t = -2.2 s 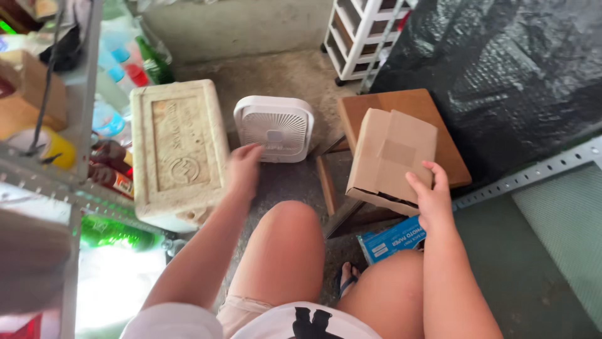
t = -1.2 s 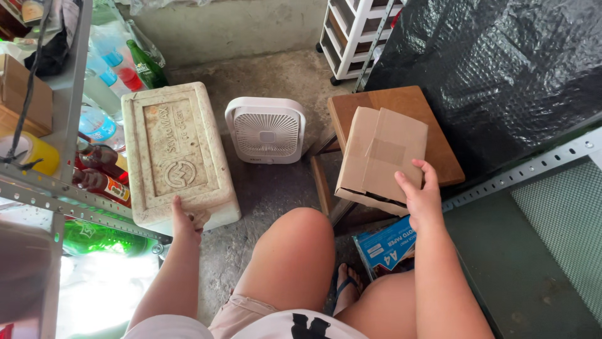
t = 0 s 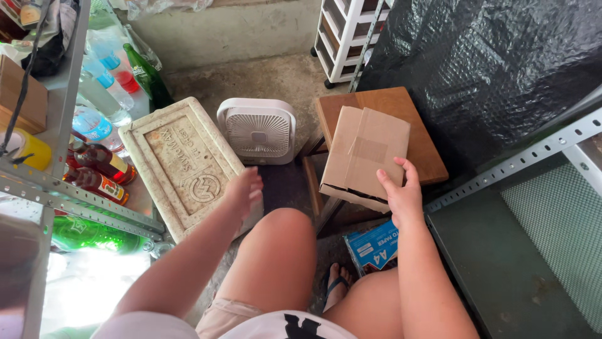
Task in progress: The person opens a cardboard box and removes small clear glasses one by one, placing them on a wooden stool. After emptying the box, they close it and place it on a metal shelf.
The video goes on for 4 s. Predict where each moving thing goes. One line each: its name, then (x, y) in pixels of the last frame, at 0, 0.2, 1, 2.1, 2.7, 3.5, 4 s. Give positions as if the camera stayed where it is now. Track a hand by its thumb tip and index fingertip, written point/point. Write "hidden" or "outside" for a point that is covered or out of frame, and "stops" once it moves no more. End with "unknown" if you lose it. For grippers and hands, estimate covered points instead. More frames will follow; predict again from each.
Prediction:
brown cardboard box with dividers: (367, 157) (368, 158) (370, 156) (372, 153) (364, 154) (210, 150) (200, 161)
left hand: (257, 168)/(258, 176) (279, 144)/(271, 141) (355, 152)/(337, 145) (349, 146)/(331, 144) (347, 154)/(328, 148) (196, 166)/(181, 164) (185, 176)/(172, 176)
right hand: (377, 169)/(394, 159) (378, 171)/(396, 161) (382, 169)/(398, 159) (384, 174)/(407, 165) (377, 174)/(398, 163) (230, 170)/(247, 143) (216, 182)/(229, 152)

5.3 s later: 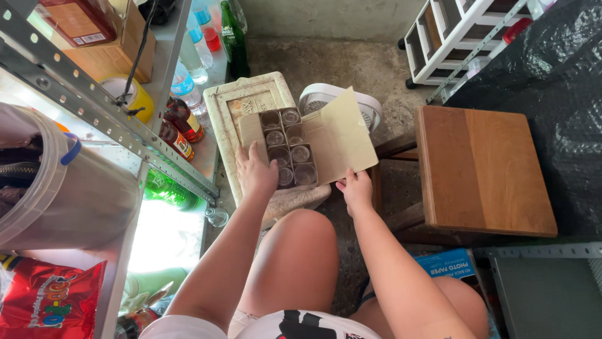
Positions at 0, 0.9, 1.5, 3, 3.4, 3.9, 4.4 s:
small clear glass: (305, 174) (305, 174) (305, 174) (305, 174) (308, 175) (310, 174) (320, 162)
left hand: (276, 164)/(255, 144) (266, 157)/(255, 139) (262, 154)/(249, 137) (273, 159)/(273, 148) (303, 187)/(297, 172) (305, 187)/(299, 170) (314, 172)/(310, 149)
right hand: (351, 169)/(351, 166) (342, 174)/(340, 186) (343, 181)/(343, 187) (326, 181)/(328, 172) (318, 183)/(318, 168) (318, 185)/(318, 166) (324, 174)/(329, 151)

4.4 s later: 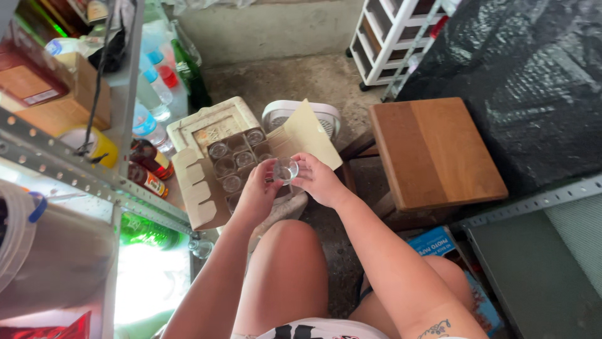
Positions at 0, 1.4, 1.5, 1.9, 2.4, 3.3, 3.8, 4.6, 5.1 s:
small clear glass: (285, 170) (465, 102) (464, 100) (460, 103) (459, 105) (468, 104) stops
left hand: (281, 181)/(274, 160) (441, 118)/(452, 100) (442, 120)/(454, 97) (446, 124)/(449, 102) (448, 124)/(445, 104) (365, 158)/(369, 137) (295, 181)/(294, 166) (266, 175)/(264, 170) (270, 175)/(269, 170)
right hand: (291, 182)/(292, 159) (452, 112)/(478, 99) (452, 110)/(478, 97) (449, 113)/(473, 101) (444, 120)/(475, 108) (364, 149)/(368, 138) (295, 178)/(295, 166) (280, 176)/(283, 164) (274, 181)/(282, 165)

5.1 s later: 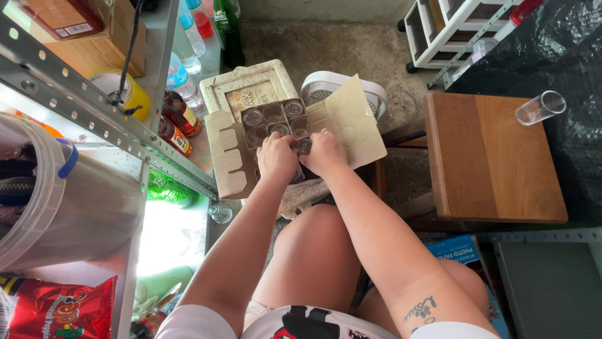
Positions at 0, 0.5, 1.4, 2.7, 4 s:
small clear glass: (303, 147) (326, 132) (420, 139) (542, 143) (543, 128)
left hand: (297, 151)/(296, 145) (315, 132)/(297, 124) (428, 160)/(410, 127) (536, 155)/(524, 130) (530, 143)/(522, 122)
right hand: (301, 159)/(312, 143) (318, 139)/(333, 127) (406, 155)/(430, 138) (517, 152)/(540, 148) (514, 137)/(544, 132)

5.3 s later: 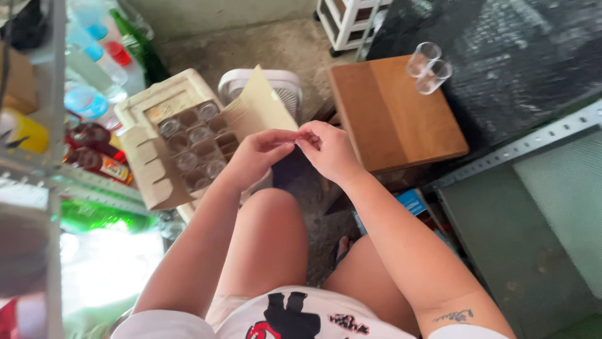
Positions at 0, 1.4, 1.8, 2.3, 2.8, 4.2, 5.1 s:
small clear glass: (215, 169) (215, 167) (210, 151) (227, 114) (281, 109) (404, 66) (405, 62)
left hand: (292, 147)/(297, 135) (207, 173)/(208, 165) (199, 151)/(199, 150) (220, 109)/(227, 123) (293, 118)/(270, 96) (407, 76)/(398, 58) (407, 77)/(392, 63)
right hand: (299, 143)/(298, 136) (213, 176)/(223, 163) (205, 163)/(212, 140) (226, 132)/(237, 104) (281, 124)/(294, 97) (393, 84)/(415, 66) (394, 88)/(404, 75)

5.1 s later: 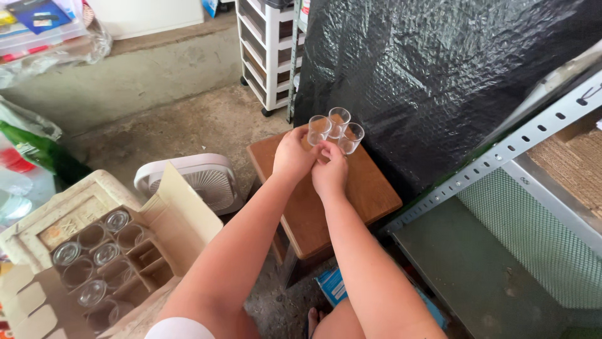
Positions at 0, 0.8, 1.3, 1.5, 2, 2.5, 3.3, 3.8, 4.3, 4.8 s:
brown cardboard box with dividers: (111, 265) (111, 265) (111, 265) (117, 257) (118, 258) (120, 256) (113, 261) stops
small clear glass: (103, 315) (103, 315) (103, 315) (103, 315) (102, 314) (106, 312) (92, 280) (172, 213) (295, 164) (333, 145)
left hand: (323, 146)/(307, 132) (144, 273)/(139, 254) (88, 309)/(90, 296) (89, 331)/(89, 310) (84, 336)/(90, 311) (95, 330)/(92, 309) (83, 298)/(79, 280) (155, 230)/(150, 216) (287, 169)/(282, 166) (325, 145)/(321, 144)
right hand: (315, 156)/(321, 141) (145, 266)/(149, 252) (107, 311)/(98, 295) (117, 309)/(111, 293) (108, 325)/(114, 302) (109, 330)/(111, 303) (96, 297)/(100, 256) (169, 232)/(184, 191) (293, 173)/(309, 147) (324, 156)/(344, 137)

